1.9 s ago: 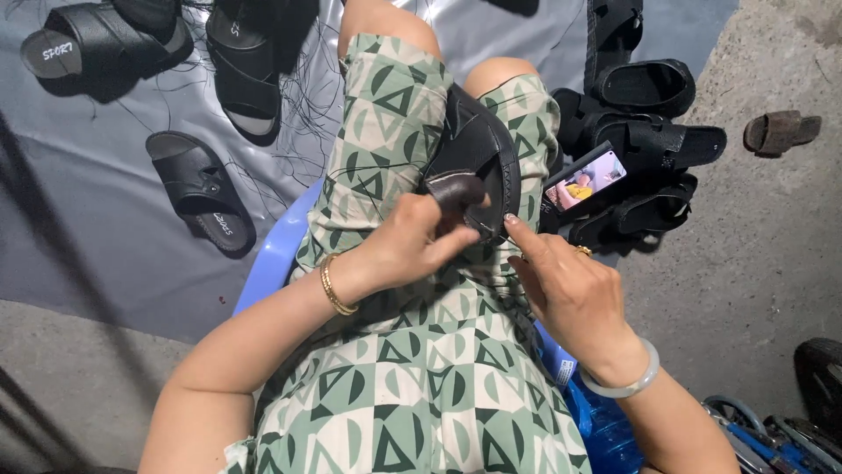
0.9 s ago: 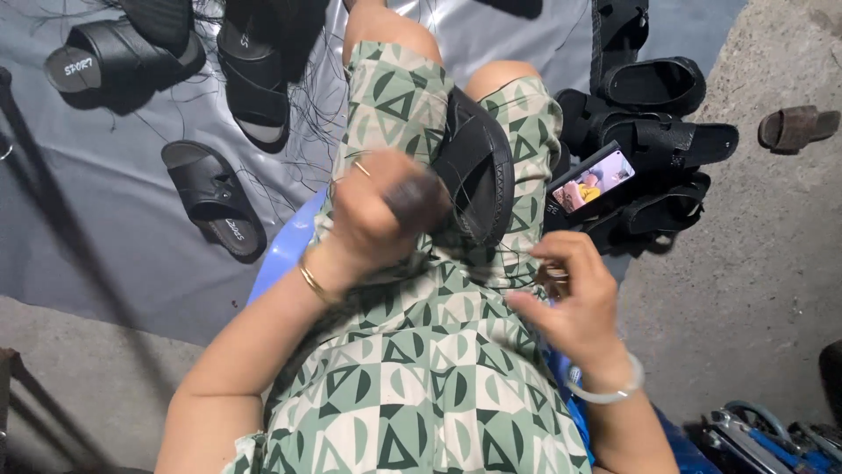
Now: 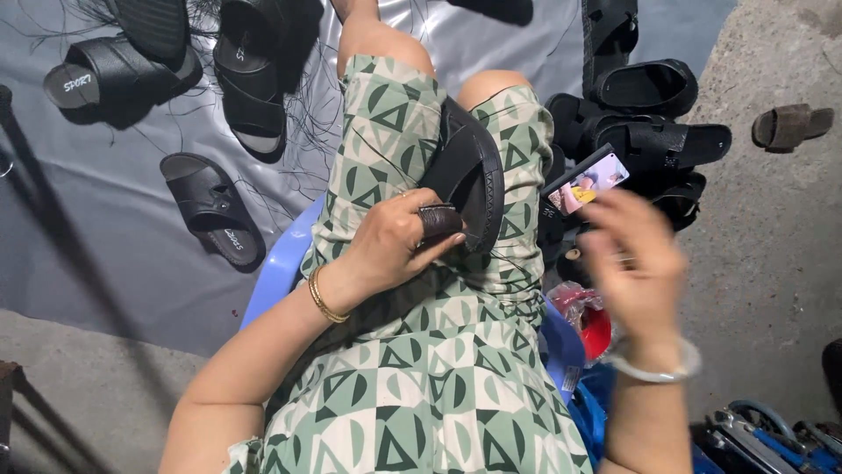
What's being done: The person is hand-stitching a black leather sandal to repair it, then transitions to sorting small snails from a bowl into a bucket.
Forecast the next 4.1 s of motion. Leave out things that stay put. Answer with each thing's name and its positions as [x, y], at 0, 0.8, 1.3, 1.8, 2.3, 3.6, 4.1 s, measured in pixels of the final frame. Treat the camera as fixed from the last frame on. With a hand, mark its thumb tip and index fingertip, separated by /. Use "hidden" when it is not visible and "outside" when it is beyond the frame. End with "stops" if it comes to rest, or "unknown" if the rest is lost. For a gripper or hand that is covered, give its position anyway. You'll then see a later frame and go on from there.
stitching awl: [624, 258] [560, 260] [559, 255] [536, 262] [531, 254] [537, 261] [575, 318]
black stitching thread: [529, 240] [496, 256] [395, 191] hidden hidden hidden hidden
left hand: [462, 235]/[447, 225] [407, 141]/[402, 167] [341, 155]/[342, 136] [483, 260]/[489, 179] [490, 257]/[500, 181] [473, 263]/[493, 209] [466, 230]/[498, 205]
right hand: [588, 231]/[586, 211] [563, 232]/[560, 266] [548, 264]/[524, 215] [550, 277]/[509, 233] [553, 267]/[502, 216] [533, 265]/[510, 223] [551, 320]/[541, 298]

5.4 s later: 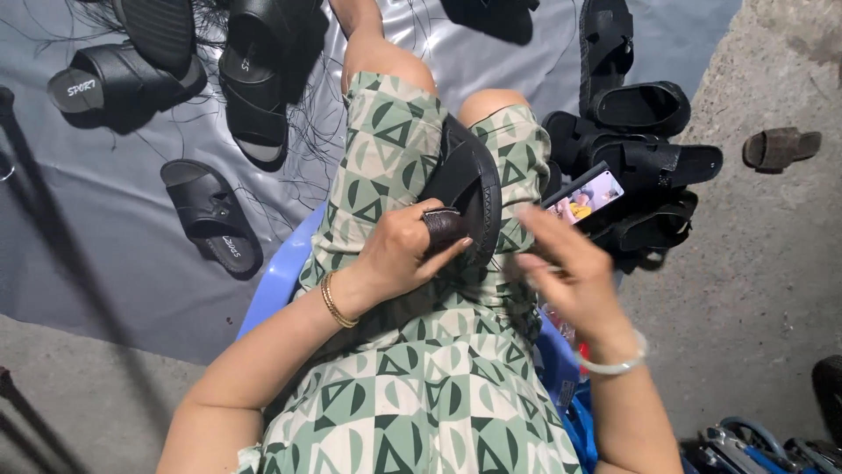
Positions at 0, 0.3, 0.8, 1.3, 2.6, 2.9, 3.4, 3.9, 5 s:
stitching awl: [555, 267] [554, 256] [560, 260] [533, 206] [536, 288] [544, 293] [524, 278] [517, 284] [510, 281]
black stitching thread: [507, 257] [499, 245] [499, 260] hidden [350, 194] [350, 194] [350, 194] [465, 261] [454, 256]
left hand: [466, 239]/[454, 237] [380, 156]/[375, 159] [433, 175]/[430, 169] [249, 106]/[252, 102] [479, 286]/[486, 206] [483, 280]/[495, 206] [483, 277]/[495, 203] [464, 316]/[458, 297] [429, 265]/[415, 282]
right hand: [511, 255]/[513, 218] [515, 239]/[516, 251] [552, 234]/[552, 264] [470, 197]/[489, 143] [531, 303]/[503, 260] [571, 307]/[508, 259] [523, 280]/[490, 245] [508, 283]/[497, 246] [505, 286]/[492, 247]

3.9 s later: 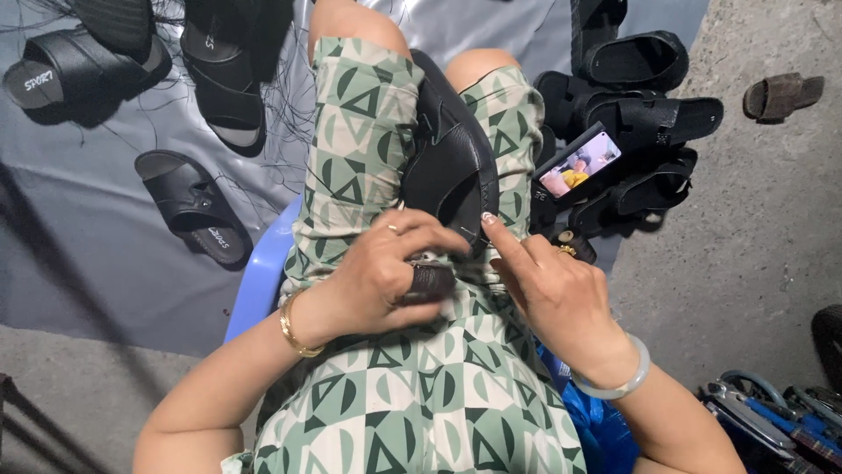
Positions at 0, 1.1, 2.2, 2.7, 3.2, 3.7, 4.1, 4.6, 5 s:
stitching awl: [510, 261] [504, 259] [506, 260] [554, 276] [568, 300] [510, 278] [672, 227] [546, 253] [557, 257]
black stitching thread: [455, 240] [443, 234] [450, 232] [499, 245] [493, 274] [468, 256] [561, 218] [489, 245] [484, 252]
left hand: [456, 298]/[448, 279] [416, 247]/[403, 266] [437, 231]/[446, 224] [460, 236]/[482, 211] [384, 160]/[351, 126] [477, 315]/[460, 304] [437, 240]/[435, 223] [407, 181]/[383, 196] [394, 157]/[376, 176]
right hand: [502, 260]/[488, 222] [498, 264]/[482, 224] [491, 263]/[481, 223] [537, 288]/[510, 237] [548, 307]/[542, 289] [487, 278]/[466, 257] [646, 220]/[654, 191] [502, 239]/[500, 245] [566, 230]/[557, 259]

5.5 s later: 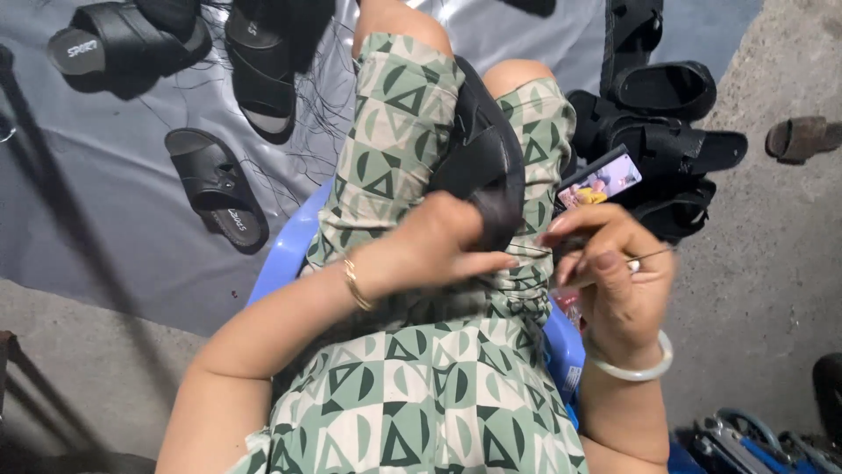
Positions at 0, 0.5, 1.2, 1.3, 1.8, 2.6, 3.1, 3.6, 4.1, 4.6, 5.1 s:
stitching awl: [633, 265] [522, 234] [551, 280] [553, 280] [556, 277] [533, 270] [531, 272] [589, 315] [559, 318] [556, 286] [540, 285]
black stitching thread: [529, 246] hidden hidden hidden [361, 183] [468, 239] [482, 247] [531, 274] [515, 286] [507, 277] [498, 274]
left hand: [508, 265]/[469, 246] [460, 283]/[464, 242] [489, 280]/[503, 203] [489, 279]/[503, 201] [501, 275]/[519, 196] [463, 242]/[451, 240] [482, 281]/[471, 281] [484, 267]/[478, 249] [477, 258]/[481, 225] [437, 186]/[409, 205] [455, 214]/[431, 226]
right hand: [604, 251]/[584, 272] [492, 224]/[502, 169] [546, 290]/[515, 251] [545, 290]/[515, 250] [560, 285]/[524, 244] [519, 279]/[521, 234] [523, 276]/[509, 246] [583, 319]/[557, 269] [546, 331]/[538, 267] [515, 298]/[532, 265] [511, 285]/[517, 304]

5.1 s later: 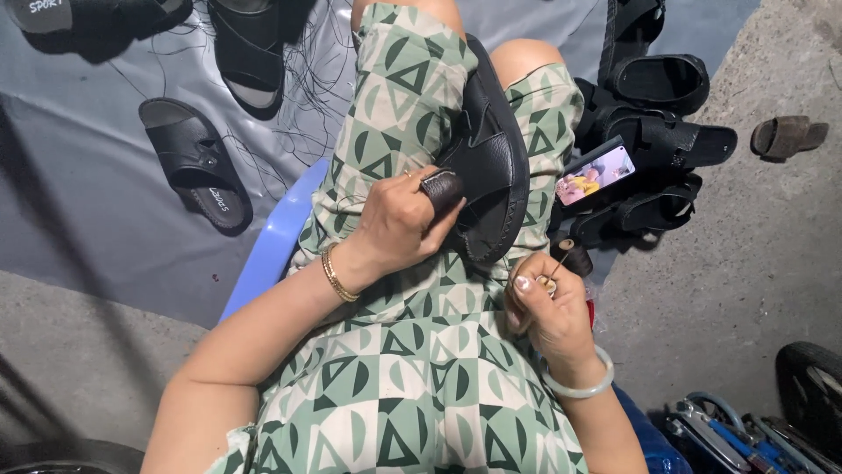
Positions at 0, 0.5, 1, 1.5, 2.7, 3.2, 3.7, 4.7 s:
stitching awl: [547, 280] [555, 275] [571, 287] [558, 257] [570, 264] [570, 269] [552, 256] [535, 262]
black stitching thread: [503, 267] [512, 256] [523, 256] [510, 241] [393, 196] [369, 141] [369, 141] [492, 233]
left hand: [460, 204]/[434, 216] [466, 225]/[450, 227] [480, 253]/[484, 248] [475, 230]/[449, 233] [341, 124]/[338, 131] [499, 273]/[509, 191] [503, 269]/[518, 182] [489, 228]/[497, 222]
right hand: [517, 280]/[523, 299] [532, 268]/[519, 270] [545, 267]/[557, 234] [520, 238]/[519, 237] [568, 270]/[544, 231] [552, 284]/[526, 234] [547, 268]/[518, 221] [529, 260]/[515, 224]

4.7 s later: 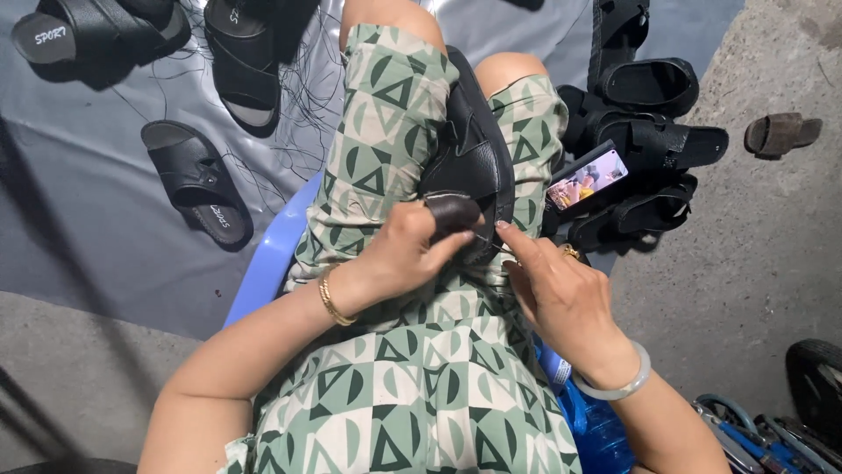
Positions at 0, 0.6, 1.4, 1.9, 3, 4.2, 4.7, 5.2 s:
black leather sandal: [470, 158] [469, 159] [469, 159] [469, 156] [477, 160] [475, 138] [479, 139] [471, 144]
stitching awl: [521, 263] [610, 312] [540, 264] [586, 243] [559, 262] [515, 225] [539, 202] [546, 270]
black stitching thread: [479, 237] [538, 269] [510, 244] [531, 226] [486, 260] hidden hidden [414, 211]
left hand: [474, 231]/[482, 226] [487, 245]/[505, 214] [452, 245]/[430, 238] [467, 243]/[466, 227] [484, 135]/[478, 150] [473, 260]/[482, 231] [507, 272]/[461, 224] [378, 182]/[357, 182]
right hand: [516, 261]/[499, 227] [611, 329]/[581, 264] [531, 248]/[516, 261] [558, 224]/[582, 199] [522, 254]/[528, 277] [488, 203]/[497, 164] [516, 196]/[522, 142] [542, 280]/[518, 242]

